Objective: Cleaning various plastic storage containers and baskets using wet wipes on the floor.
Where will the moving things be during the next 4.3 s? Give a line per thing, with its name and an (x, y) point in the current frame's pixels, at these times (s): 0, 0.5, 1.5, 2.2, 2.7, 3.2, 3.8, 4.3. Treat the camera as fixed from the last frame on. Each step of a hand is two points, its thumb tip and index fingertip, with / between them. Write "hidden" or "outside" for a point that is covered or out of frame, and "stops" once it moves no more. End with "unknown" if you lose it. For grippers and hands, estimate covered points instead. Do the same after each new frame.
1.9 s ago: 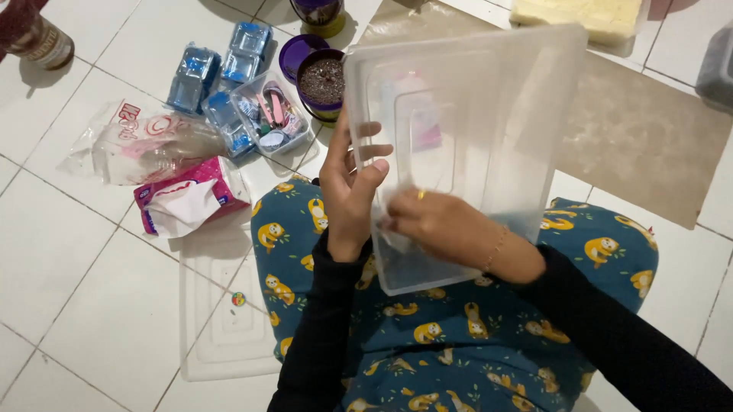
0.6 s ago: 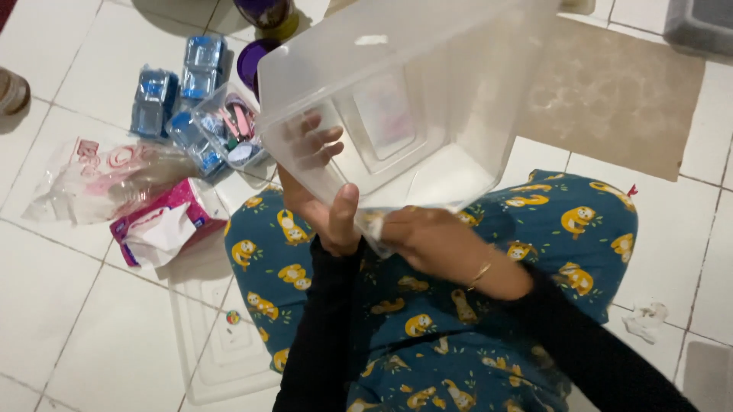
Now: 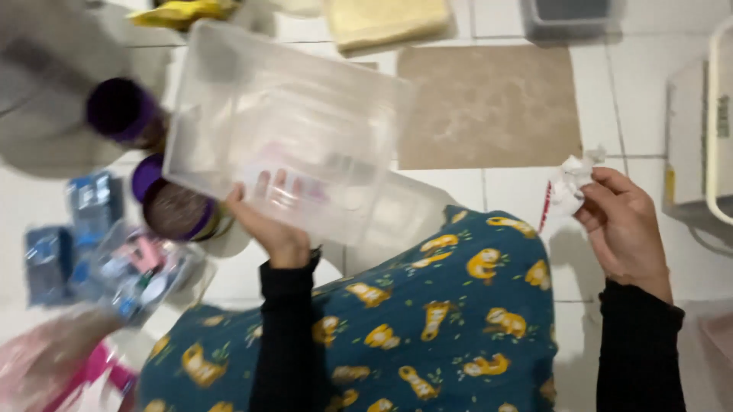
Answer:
large clear plastic container: (286, 135) (284, 135) (473, 113) outside outside outside hidden hidden
crumpled white wet wipe: (569, 185) (503, 195) (408, 208) (408, 208) hidden hidden hidden hidden
left hand: (234, 197)/(245, 186) (267, 178)/(245, 172) (397, 148)/(373, 118) (716, 241)/(723, 197) outside (715, 313)/outside (554, 206)/(501, 122) (271, 217)/(157, 208)
right hand: (576, 189)/(577, 177) (468, 200)/(464, 191) (546, 168)/(561, 142) outside outside outside (584, 226)/(729, 176) (310, 208)/(309, 143)

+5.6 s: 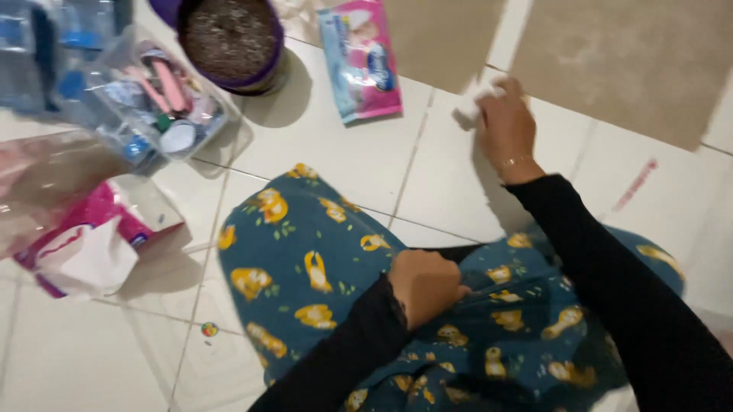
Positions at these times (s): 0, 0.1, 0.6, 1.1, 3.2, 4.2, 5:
crumpled white wet wipe: (475, 105) (449, 142) (383, 144) (355, 156) hidden hidden hidden
pink and blue wet wipes pack: (360, 62) (360, 62) (366, 54) (405, 27) (508, 118) (398, 172) (398, 172)
white tissue sheet: (94, 261) (94, 261) (94, 261) (94, 261) (94, 261) (93, 278) outside
left hand: (462, 291)/(437, 288) (464, 277)/(441, 274) (376, 79)/(331, 82) (390, 27)/(391, 44) (492, 120)/(480, 134) (24, 342)/outside outside/(36, 389)
right hand: (477, 123)/(472, 107) (456, 144)/(447, 135) (397, 143)/(392, 139) (369, 158)/(359, 159) (708, 203)/outside (136, 300)/(49, 277) outside

